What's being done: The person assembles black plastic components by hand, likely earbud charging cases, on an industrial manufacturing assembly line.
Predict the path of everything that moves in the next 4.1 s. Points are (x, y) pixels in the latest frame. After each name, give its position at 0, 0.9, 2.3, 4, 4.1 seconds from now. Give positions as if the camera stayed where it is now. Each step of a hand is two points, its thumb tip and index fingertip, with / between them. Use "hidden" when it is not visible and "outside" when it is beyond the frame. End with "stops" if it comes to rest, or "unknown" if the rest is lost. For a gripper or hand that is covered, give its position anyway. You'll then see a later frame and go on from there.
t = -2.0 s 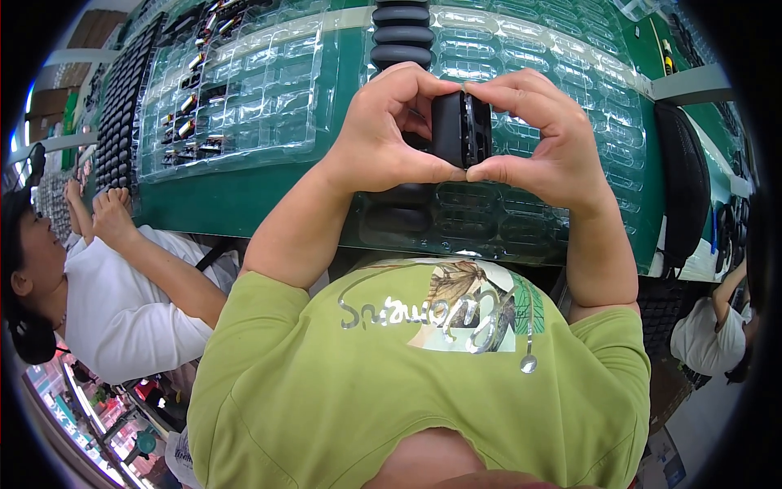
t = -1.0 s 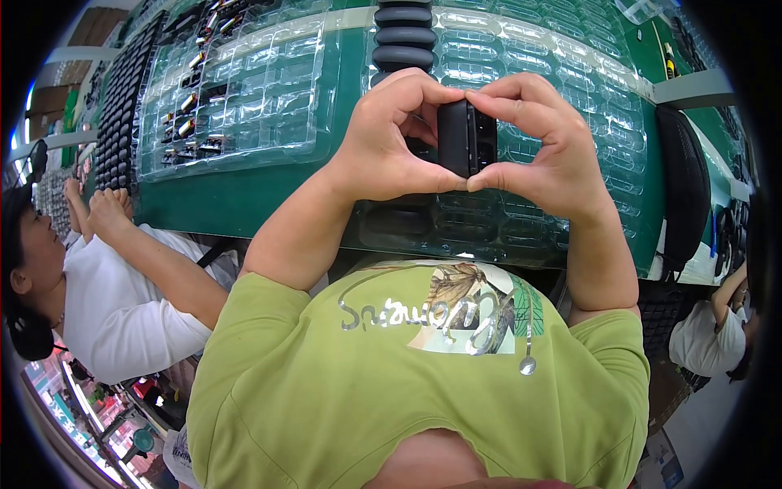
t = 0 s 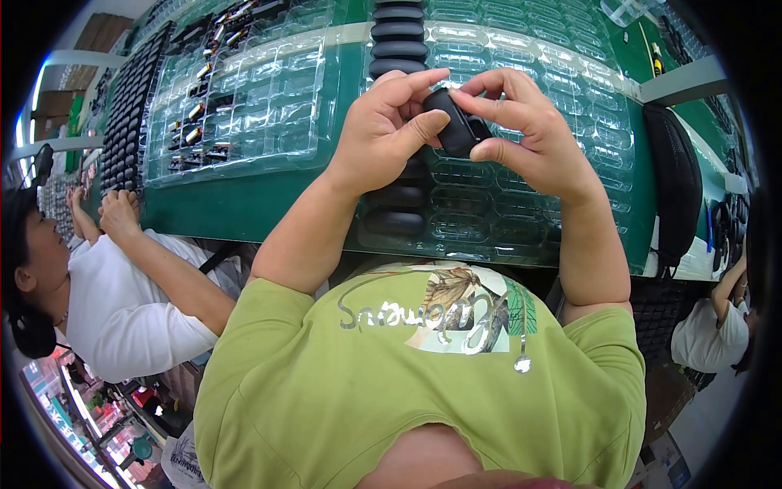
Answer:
black earbud charging case: (453, 122) (623, 40) (525, 4) (456, 83) (455, 83)

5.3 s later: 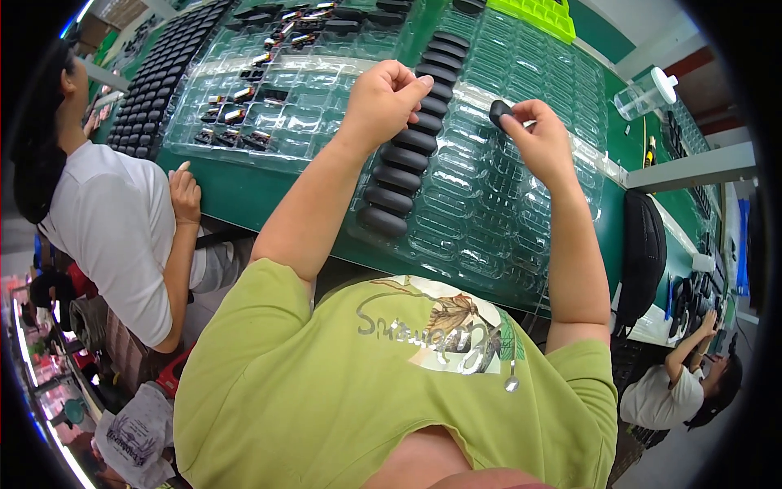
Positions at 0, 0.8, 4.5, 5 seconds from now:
black earbud charging case: (502, 116) (476, 127) hidden hidden
black case insert with battery: (274, 94) (274, 94) (274, 94) (293, 91)
left hand: (432, 79)/(417, 90) (466, 114)/(464, 111) (326, 149)/(311, 131) (283, 87)/(284, 78)
right hand: (502, 115)/(513, 112) (483, 116)/(476, 93) unknown

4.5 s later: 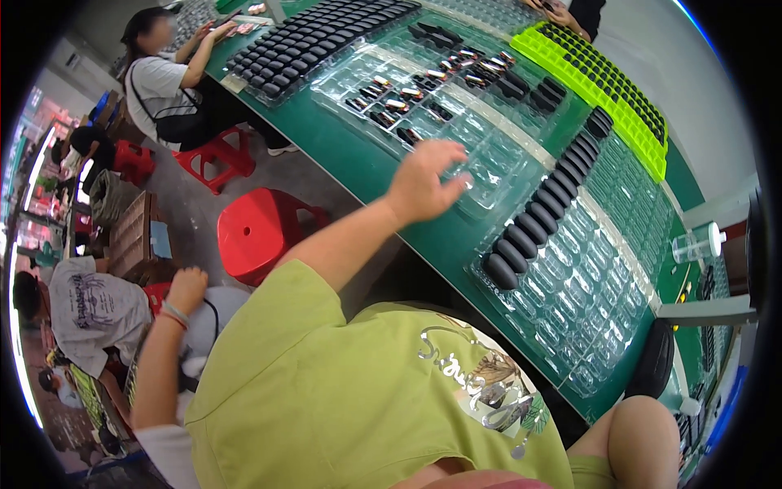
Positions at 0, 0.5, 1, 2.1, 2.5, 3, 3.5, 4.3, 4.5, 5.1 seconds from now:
black case insert with battery: (441, 111) (444, 117) (480, 100) (548, 259) (549, 269) (585, 261) (598, 259) (603, 262) (591, 270) (588, 270)
black charging case shell: hidden hidden hidden hidden hidden hidden hidden (555, 244) (555, 265) (549, 268)
left hand: (466, 178)/(463, 158) (437, 108)/(441, 102) (475, 90)/(477, 96) (538, 238)/(556, 232) (539, 257)/(557, 252) (564, 218)/(568, 204) (500, 93)/(502, 85) (563, 233)/(577, 237) (549, 276)/(580, 269) (539, 284)/(574, 271)

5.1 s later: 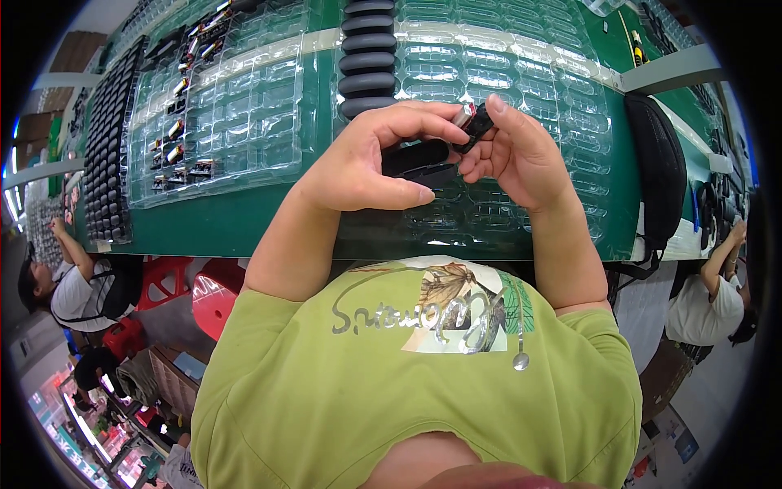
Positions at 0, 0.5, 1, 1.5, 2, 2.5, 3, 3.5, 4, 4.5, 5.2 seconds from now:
black case insert with battery: (473, 126) (472, 119) (459, 135) (459, 143) (467, 148) (472, 146) (474, 153) (469, 151) (473, 160) (473, 158) (477, 151)
black charging case shell: (418, 165) (397, 114) (426, 138) (434, 139) (438, 145) (442, 146) (446, 153) (440, 148) (444, 157) (444, 161) (443, 154)
left hand: (419, 196)/(458, 137) (387, 152)/(426, 74) (439, 174)/(442, 92) (438, 179)/(449, 99) (442, 192)/(449, 106) (448, 192)/(455, 108) (450, 194)/(459, 116) (445, 193)/(449, 112) (445, 196)/(454, 121) (446, 198)/(455, 126) (447, 197)/(448, 117)
right hand: (491, 98)/(461, 127) (459, 158)/(479, 79) (454, 177)/(468, 95) (456, 182)/(459, 106) (459, 191)/(470, 108) (464, 186)/(471, 102) (469, 189)/(472, 115) (469, 189)/(474, 110) (470, 198)/(468, 124) (469, 194)/(471, 120) (476, 189)/(485, 109)

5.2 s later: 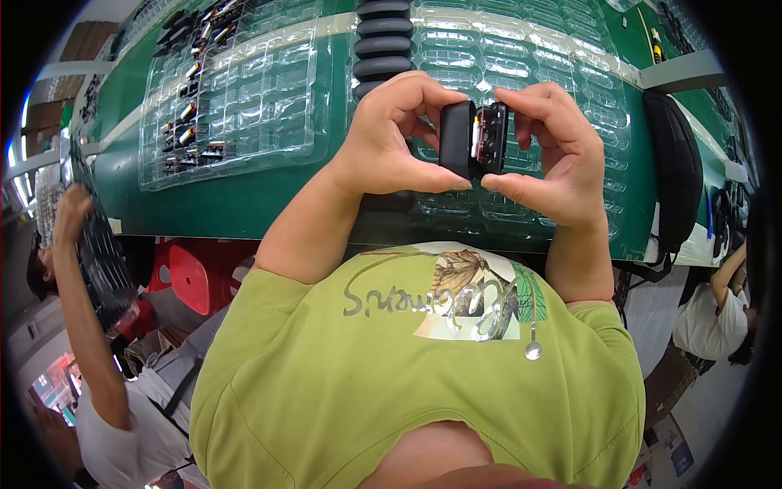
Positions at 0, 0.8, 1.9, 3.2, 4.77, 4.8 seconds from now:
black case insert with battery: (491, 137) (508, 120) (491, 141) (486, 142) (486, 147) (485, 150)
right hand: (489, 177)/(499, 95) (515, 171)/(502, 77) (475, 184)/(486, 96) (476, 175)/(491, 106) (477, 184)/(482, 109) (480, 185)/(484, 111)

